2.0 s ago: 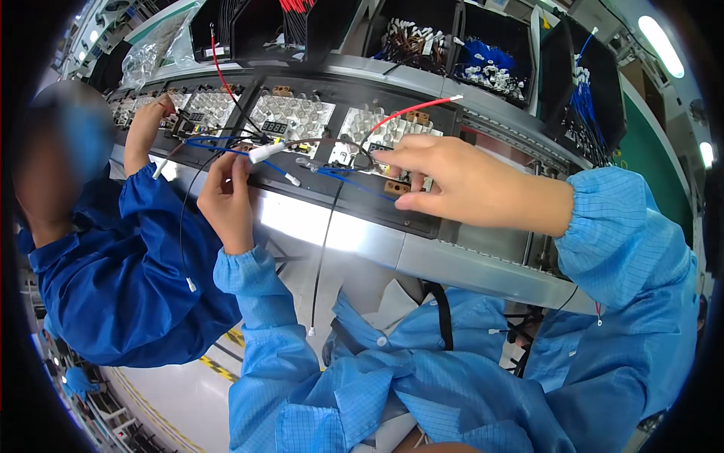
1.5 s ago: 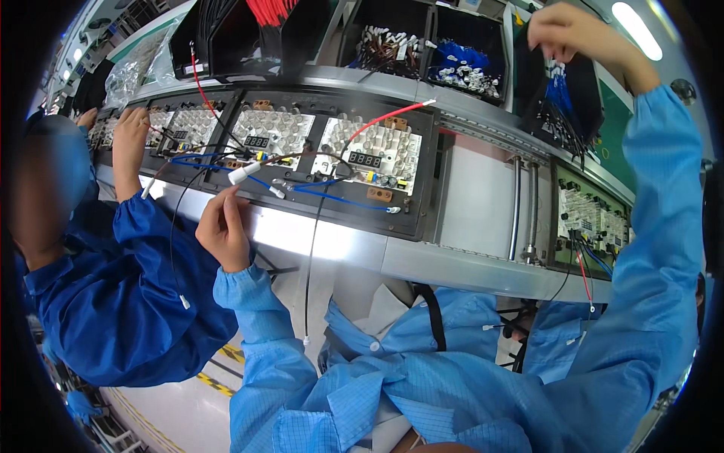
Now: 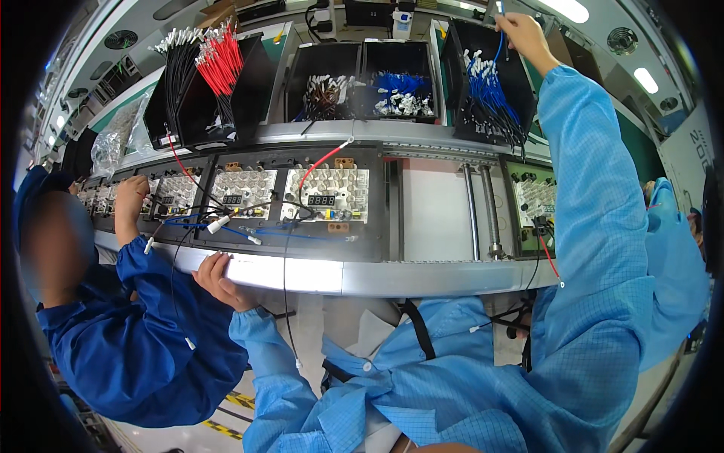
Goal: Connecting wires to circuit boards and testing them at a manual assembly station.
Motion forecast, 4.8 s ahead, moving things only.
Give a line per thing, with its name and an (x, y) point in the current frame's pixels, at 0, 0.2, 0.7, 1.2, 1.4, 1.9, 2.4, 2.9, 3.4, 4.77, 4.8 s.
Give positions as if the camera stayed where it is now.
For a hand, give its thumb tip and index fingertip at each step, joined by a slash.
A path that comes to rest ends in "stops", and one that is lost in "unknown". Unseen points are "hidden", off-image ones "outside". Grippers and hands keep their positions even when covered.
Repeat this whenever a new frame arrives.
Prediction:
blue wire with white connector: (499, 41) (514, 40) (480, 48) (290, 257) (167, 292) (194, 244) (196, 253) (213, 234) (219, 225) (235, 204) (234, 204)
blue wire with white connector: (501, 41) (515, 40) (515, 32) (277, 263) (321, 132) (453, 66) (465, 90) (453, 96) (448, 94) (457, 84) (457, 82)
left hand: (223, 280)/(225, 256) (222, 273)/(225, 255) (249, 271)/(239, 228) (318, 303)/(314, 296) (252, 295)/(252, 295) (217, 237)/(216, 234) (231, 222)/(229, 215) (237, 215)/(235, 206) (241, 213)/(241, 201) (241, 207)/(242, 201) (242, 207)/(242, 202)
right hand: (495, 15)/(500, 28) (509, 8)/(511, 22) outside/(504, 8) (198, 245)/(241, 242) (295, 119)/(295, 145) (434, 81)/(408, 97) (437, 111)/(422, 117) (428, 118)/(417, 123) (426, 114)/(417, 118) (437, 102)/(431, 110) (437, 101)/(432, 109)

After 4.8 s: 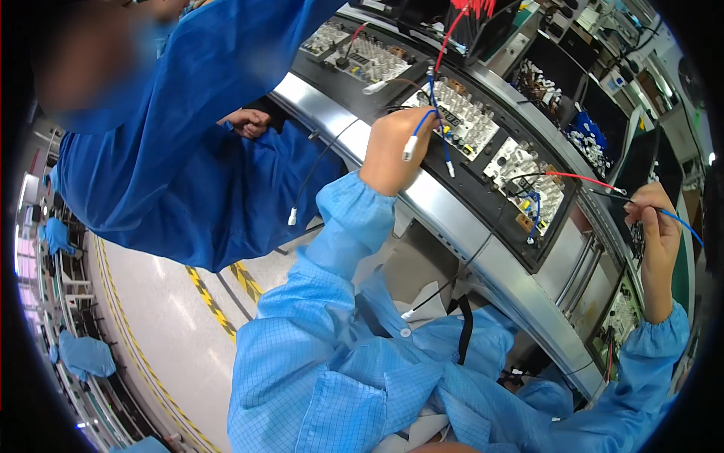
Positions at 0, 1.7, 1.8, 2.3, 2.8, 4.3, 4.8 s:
blue wire with white connector: (425, 117) (465, 111) (469, 116) (417, 106) (418, 101) (459, 115) (462, 114)
blue wire with white connector: (661, 211) (668, 202) (671, 216) (612, 237) (595, 215) (579, 201) (579, 201)
left hand: (431, 126)/(435, 122) (450, 126)/(452, 118) (455, 124)/(455, 122) (436, 121)/(431, 120) (439, 122)/(437, 120) (453, 129)/(445, 129) (458, 128)/(452, 125)
right hand: (645, 209)/(634, 206) (659, 201)/(649, 208) (659, 213)/(650, 221) (579, 233)/(571, 229) (551, 211)/(545, 205) (639, 259)/(635, 243) (694, 261)/(693, 251)

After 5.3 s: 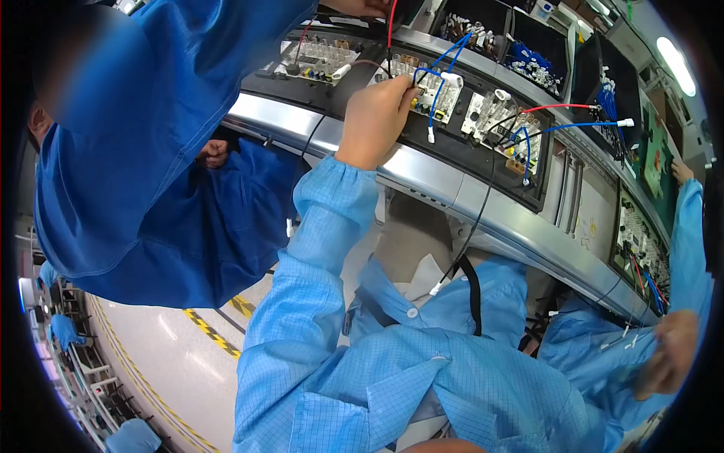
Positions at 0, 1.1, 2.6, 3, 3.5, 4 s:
blue wire with white connector: (428, 70) (440, 81) (457, 76) (472, 79) (477, 86) (465, 99)
left hand: (410, 93)/(400, 96) (422, 97)/(410, 99) (428, 105)/(426, 97) (439, 106)/(433, 100) (440, 109)/(435, 107) (437, 111)/(431, 112)
right hand: (653, 274)/(647, 257) (504, 311)/(493, 314) (503, 309)/(493, 305) stops

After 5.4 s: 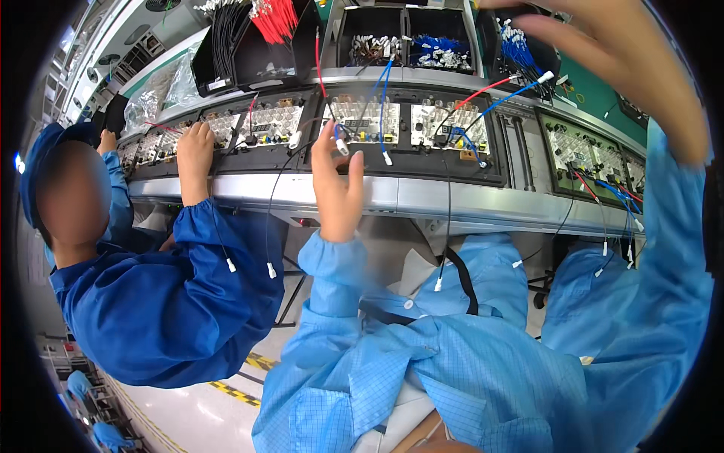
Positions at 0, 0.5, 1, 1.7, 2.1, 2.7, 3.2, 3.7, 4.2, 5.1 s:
blue wire with white connector: (337, 130) (337, 130) (331, 177) (365, 147) (382, 117) (371, 143) (391, 146) (382, 158) stops
V-shaped blue wire with ring terminal: (386, 77) (375, 91) (365, 77) (345, 75) (324, 80) (321, 88) (332, 117) stops
left hand: (356, 156)/(332, 124) (354, 151)/(334, 112) (342, 176)/(337, 166) (379, 152)/(376, 118) (367, 131)/(373, 106) (356, 150)/(348, 141) (376, 152)/(372, 156) (342, 169)/(346, 158) stops
right hand: (559, 103)/(556, 81) (389, 66)/(366, 76) (374, 65)/(364, 71) (356, 73)/(346, 71) (319, 65)/(316, 67) (317, 71)/(315, 82) outside (533, 180)/(520, 169) (499, 183)/(506, 169) (508, 181)/(515, 169)

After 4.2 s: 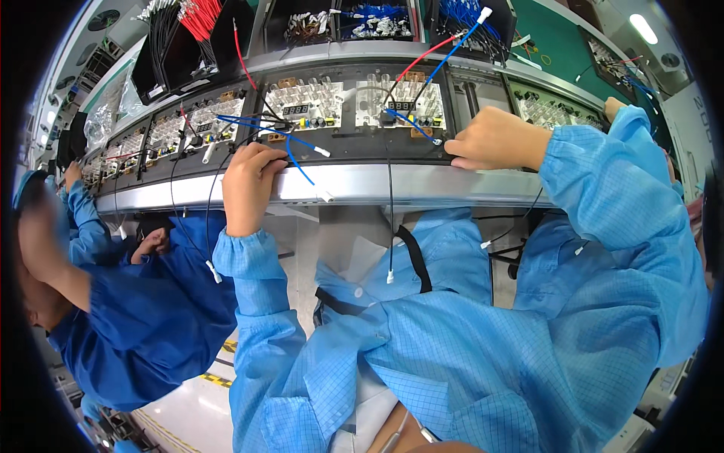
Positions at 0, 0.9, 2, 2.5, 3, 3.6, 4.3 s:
black tray with two circuit boards: (348, 111) (350, 108) (345, 106) (342, 106) (285, 94) stops
left hand: (280, 163)/(280, 155) (284, 162)/(283, 154) (294, 162)/(292, 157) (295, 162)/(294, 156) (285, 199)/(289, 182) (209, 268)/(242, 252) (327, 258)/(331, 245)
right hand: (459, 164)/(466, 148) (469, 161)/(477, 148) (477, 162)/(486, 147) (481, 159)/(487, 146) (503, 92)/(503, 95) outside (337, 16)/(338, 11)

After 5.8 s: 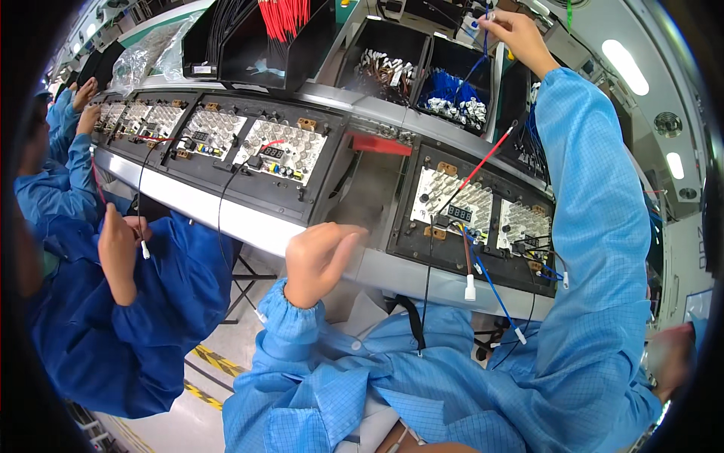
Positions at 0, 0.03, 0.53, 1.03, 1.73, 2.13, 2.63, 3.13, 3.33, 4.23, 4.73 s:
V-shaped blue wire with ring terminal: (480, 48) (480, 45) (460, 3) (278, 79) (247, 306) (238, 308) (199, 375) (189, 376) (183, 367) (167, 321) (171, 282)
V-shaped blue wire with ring terminal: (485, 36) (486, 33) outside (366, 110) (282, 327) (281, 319) (242, 349) (238, 355) (235, 344) (342, 62) (305, 84)
left hand: (351, 236)/(358, 231) (351, 236)/(358, 231) (345, 236)/(353, 230) (345, 372)/(312, 342) (314, 359)/(324, 284) (323, 353)/(321, 330) (284, 338)/(260, 346) (271, 313)/(243, 326) (270, 313)/(241, 320) (179, 261)/(170, 248) (183, 233)/(182, 221)
right hand: (486, 29)/(487, 28) (488, 25)/(490, 24) (503, 0)/outside (481, 192)/(443, 192) (372, 383)/(371, 386) (364, 376)/(358, 382) (323, 333)/(306, 316) (303, 312)/(294, 306) (302, 302)/(290, 296) (323, 95)/(324, 97) (278, 116)/(280, 129)

